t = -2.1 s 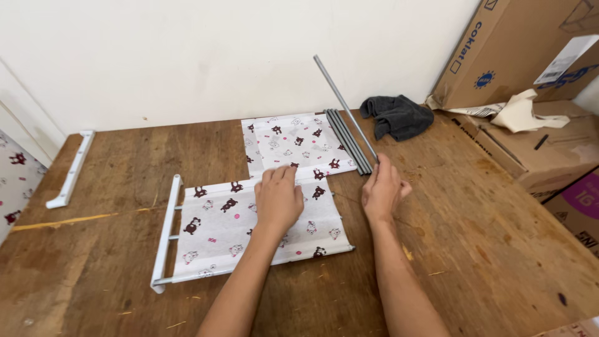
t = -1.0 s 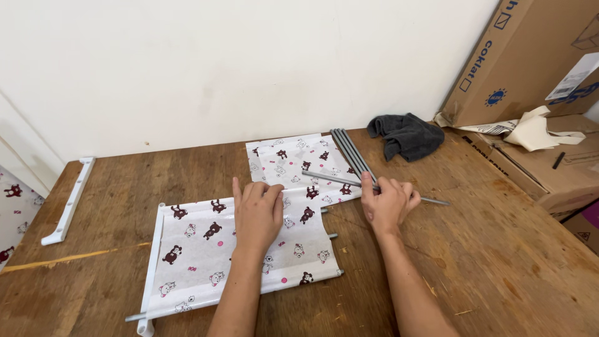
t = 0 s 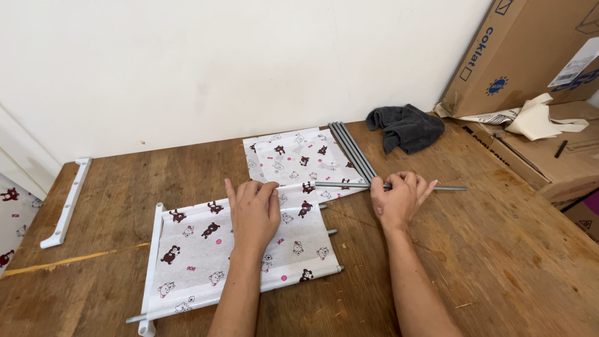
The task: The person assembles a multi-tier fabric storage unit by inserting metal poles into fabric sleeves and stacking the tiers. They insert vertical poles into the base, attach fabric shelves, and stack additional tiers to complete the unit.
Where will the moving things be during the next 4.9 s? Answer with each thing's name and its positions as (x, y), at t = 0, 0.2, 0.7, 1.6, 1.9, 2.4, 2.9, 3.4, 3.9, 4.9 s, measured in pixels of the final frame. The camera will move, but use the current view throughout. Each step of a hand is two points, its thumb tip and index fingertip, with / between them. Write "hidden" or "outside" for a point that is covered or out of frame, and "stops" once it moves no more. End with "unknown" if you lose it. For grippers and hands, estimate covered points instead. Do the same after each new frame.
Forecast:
grey metal pole: (389, 186) (383, 184) (346, 186) (288, 191) (258, 196) (250, 203) stops
bear-print fabric shelf with rods: (239, 245) (237, 246) (237, 248) (241, 247) (242, 244) (249, 252) (253, 248) (253, 248) (250, 251) (247, 244)
left hand: (275, 192)/(277, 187) (277, 193)/(280, 189) (280, 195)/(282, 191) (281, 196)/(283, 188) (280, 198)/(283, 189) (273, 190)/(269, 176) (169, 235)/(150, 216) (167, 239)/(161, 220) (161, 236)/(156, 220) (162, 232)/(143, 223)
right hand: (378, 179)/(383, 190) (370, 177)/(377, 188) (336, 180)/(338, 187) (364, 175)/(362, 178) (342, 184)/(337, 174) (326, 194)/(319, 190) (325, 191)/(321, 188) (325, 191)/(320, 188) (325, 197)/(321, 192) (328, 188)/(330, 183)

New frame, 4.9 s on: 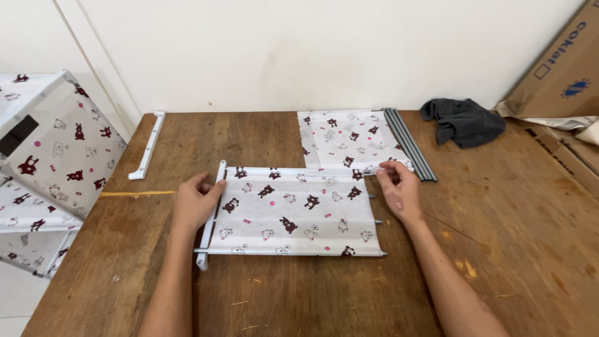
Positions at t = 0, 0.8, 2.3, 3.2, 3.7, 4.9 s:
bear-print fabric shelf with rods: (295, 211) (294, 177) (301, 159) (300, 159) (299, 160) (292, 160)
left hand: (222, 186)/(205, 177) (217, 152)/(219, 149) (225, 198)/(217, 177) (222, 198)/(224, 182) (221, 195)/(222, 182) (211, 193)/(204, 179)
right hand: (379, 171)/(380, 167) (373, 176)/(372, 174) (376, 179)/(376, 174) (380, 178)/(379, 172) (378, 181)/(376, 176) (372, 189)/(374, 177)

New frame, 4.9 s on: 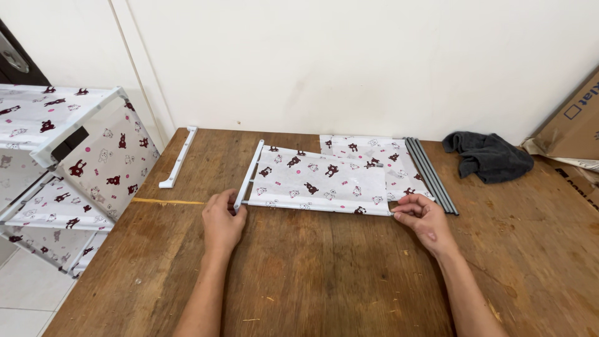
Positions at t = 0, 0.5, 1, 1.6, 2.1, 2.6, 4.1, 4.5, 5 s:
bear-print fabric shelf with rods: (318, 181) (316, 181) (317, 181) (316, 179) (314, 179) (318, 179) (323, 173) (357, 137) (391, 202)
left hand: (240, 205)/(235, 192) (239, 204)/(233, 191) (243, 208)/(236, 191) (243, 205)/(237, 193) (242, 206)/(238, 194) (245, 204)/(238, 195) (246, 190)/(252, 197) (289, 210)/(297, 217) (297, 227)/(294, 238)
right hand: (396, 216)/(398, 204) (396, 220)/(396, 204) (394, 219)/(393, 205) (392, 216)/(391, 213) (391, 219)/(388, 218) (392, 214)/(391, 212) (429, 198)/(411, 198) (381, 202)/(375, 193) (375, 212)/(363, 198)

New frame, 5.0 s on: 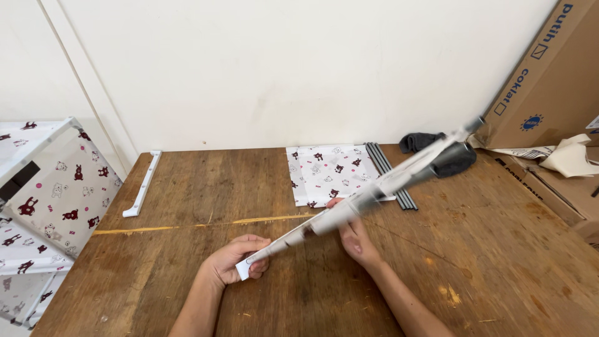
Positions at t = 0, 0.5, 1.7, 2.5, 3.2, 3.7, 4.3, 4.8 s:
bear-print fabric shelf with rods: (351, 204) (312, 152) (249, 144) (280, 218) (275, 221) (275, 216) (279, 210) (280, 210)
white plastic side bracket: (145, 183) (145, 183) (145, 183) (145, 183) (145, 193) (258, 152) (348, 180) (367, 177)
left hand: (266, 241)/(264, 253) (256, 216)/(268, 212) (209, 210)/(212, 204) (201, 228)/(202, 217) (148, 216)/(133, 224) (263, 209)/(252, 209) (337, 271)/(335, 254) (333, 271)/(332, 263)
right hand: (338, 216)/(325, 204) (351, 200)/(346, 207) (328, 221)/(327, 203) (354, 204)/(356, 195) (332, 215)/(336, 203) (326, 223)/(328, 211) (344, 208)/(342, 211) (353, 201)/(350, 205)

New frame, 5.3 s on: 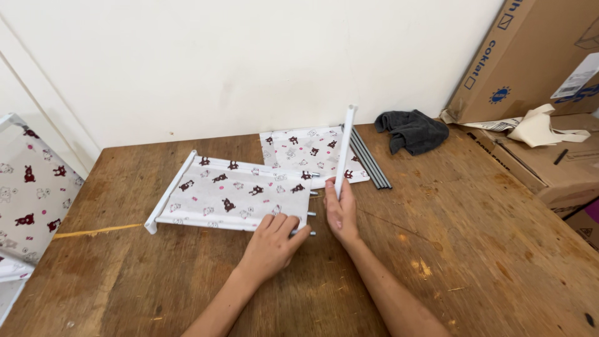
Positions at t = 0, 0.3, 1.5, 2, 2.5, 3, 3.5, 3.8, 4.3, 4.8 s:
bear-print fabric shelf with rods: (239, 195) (227, 185) (234, 187) (236, 189) (242, 192) (239, 197) (235, 202) (234, 204) (231, 210) (231, 226)
white plastic side bracket: (343, 154) (343, 163) (316, 171) (317, 173) (323, 179) (323, 180) (322, 182) (322, 181) (319, 183) (313, 188)
left hand: (293, 239)/(305, 227) (300, 218)/(297, 206) (307, 216)/(308, 208) (309, 219)/(308, 216) (315, 205)/(316, 199) (316, 196)/(313, 192) (312, 200)/(315, 192) (313, 199)/(317, 195) (313, 201)/(312, 200) (311, 205)/(312, 203)
right hand: (328, 182)/(324, 184) (339, 181)/(329, 188) (317, 189)/(312, 196) (318, 195)/(316, 201) (324, 189)/(322, 197) (328, 190)/(326, 200) (330, 191)/(324, 200) (329, 191)/(322, 199) (325, 193)/(317, 198) (323, 197)/(318, 201)

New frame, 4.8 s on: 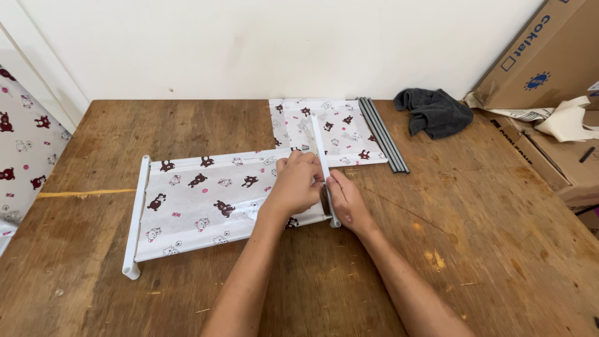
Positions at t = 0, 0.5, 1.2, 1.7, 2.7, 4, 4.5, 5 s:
bear-print fabric shelf with rods: (227, 201) (225, 205) (223, 206) (224, 206) (224, 206) (217, 225) stops
white plastic side bracket: (324, 170) (326, 179) (325, 182) (326, 182) (325, 182) (323, 200) (322, 206) (322, 206)
left hand: (318, 187)/(318, 186) (314, 179)/(312, 169) (312, 170)/(307, 165) (315, 167)/(306, 161) (313, 167)/(312, 162) (309, 180)/(306, 178) (308, 171)/(307, 166) (316, 173)/(304, 160)
right hand: (331, 179)/(323, 183) (324, 179)/(319, 178) (327, 182)/(325, 162) (326, 181)/(326, 160) (324, 179)/(324, 160) (320, 178)/(319, 168) (317, 182)/(320, 161) (319, 182)/(319, 158)

